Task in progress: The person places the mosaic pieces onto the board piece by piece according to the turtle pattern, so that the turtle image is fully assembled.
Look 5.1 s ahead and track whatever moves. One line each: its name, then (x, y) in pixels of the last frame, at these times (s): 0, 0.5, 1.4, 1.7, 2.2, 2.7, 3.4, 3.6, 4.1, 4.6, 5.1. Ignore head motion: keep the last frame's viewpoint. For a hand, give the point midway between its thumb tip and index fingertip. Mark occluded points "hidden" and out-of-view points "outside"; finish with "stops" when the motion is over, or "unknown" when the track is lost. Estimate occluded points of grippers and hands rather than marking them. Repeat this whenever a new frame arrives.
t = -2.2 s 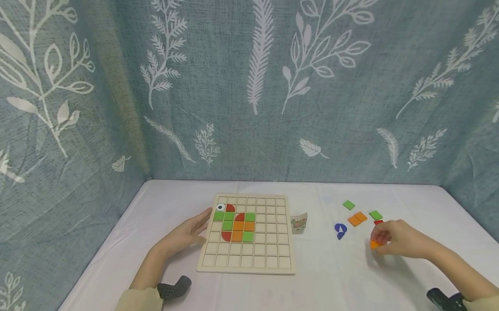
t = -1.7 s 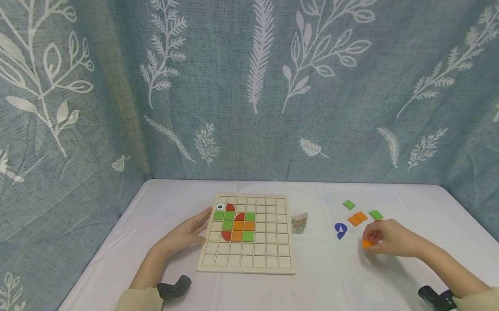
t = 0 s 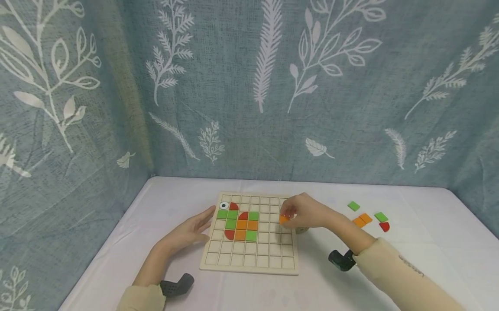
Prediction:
orange square tile: (284, 219) (272, 219) (264, 216) stops
right hand: (272, 220) (259, 218) (252, 215) (252, 215) (253, 213) (259, 223) (287, 217) (304, 212) (351, 208) (365, 212) (365, 214)

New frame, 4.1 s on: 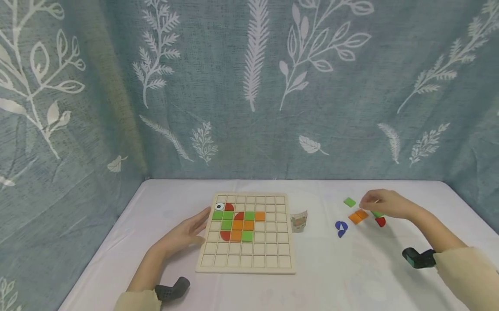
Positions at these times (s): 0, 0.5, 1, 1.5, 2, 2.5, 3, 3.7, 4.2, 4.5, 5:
green square tile: (377, 214) (377, 214) (376, 210) (374, 210) (374, 209) (375, 207) (349, 208) (279, 216) (261, 222) stops
right hand: (346, 205) (360, 208) (361, 211) (359, 210) (359, 209) (359, 207) (333, 207) (266, 215) (246, 223) stops

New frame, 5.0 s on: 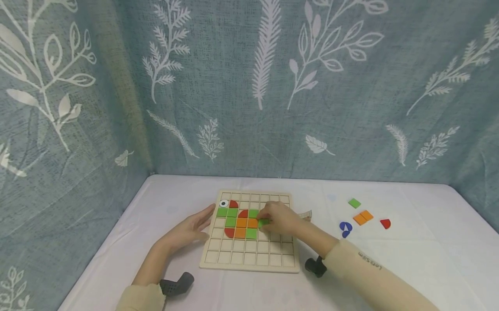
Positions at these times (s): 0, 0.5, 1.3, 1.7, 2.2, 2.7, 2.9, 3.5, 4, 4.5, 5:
orange square tile: (366, 215) (366, 215) (366, 215) (366, 215) (366, 215) (366, 215) (366, 215) (367, 216) (371, 213) (357, 211) (325, 212)
right hand: (249, 222) (251, 218) (248, 222) (257, 214) (292, 204) (335, 201) (345, 206) (352, 215) (353, 213) (340, 212) (312, 211)

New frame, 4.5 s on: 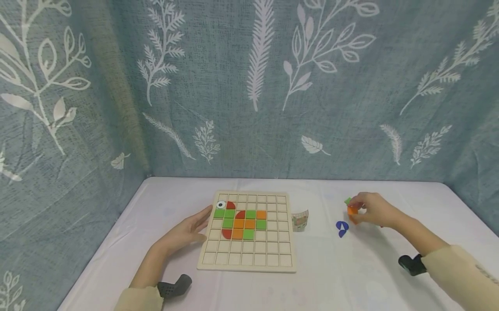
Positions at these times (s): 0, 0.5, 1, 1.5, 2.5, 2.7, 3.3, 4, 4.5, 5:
orange square tile: (352, 210) (320, 211) (292, 216) (262, 233) stops
right hand: (336, 212) (308, 211) (280, 216) (250, 233) (248, 233) (248, 232) (273, 214) (340, 204) (369, 217) (365, 218)

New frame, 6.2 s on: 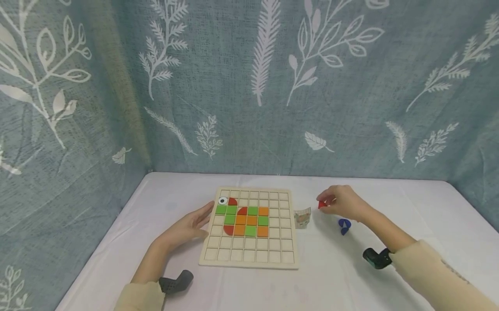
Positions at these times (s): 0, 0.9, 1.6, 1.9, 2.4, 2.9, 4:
red quarter-circle tile: (322, 205) (280, 209) (273, 211) stops
right hand: (308, 204) (266, 210) (260, 210) (259, 212) (259, 202) (276, 205) (342, 212)

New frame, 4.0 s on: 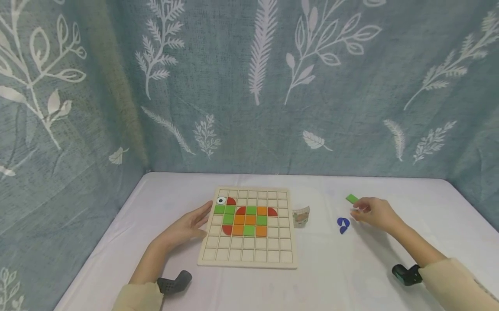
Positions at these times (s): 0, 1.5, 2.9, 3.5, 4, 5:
orange square tile: (358, 213) (353, 211) (294, 219) (274, 222) stops
right hand: (340, 211) (337, 211) (283, 218) (264, 220) (261, 219) (270, 208)

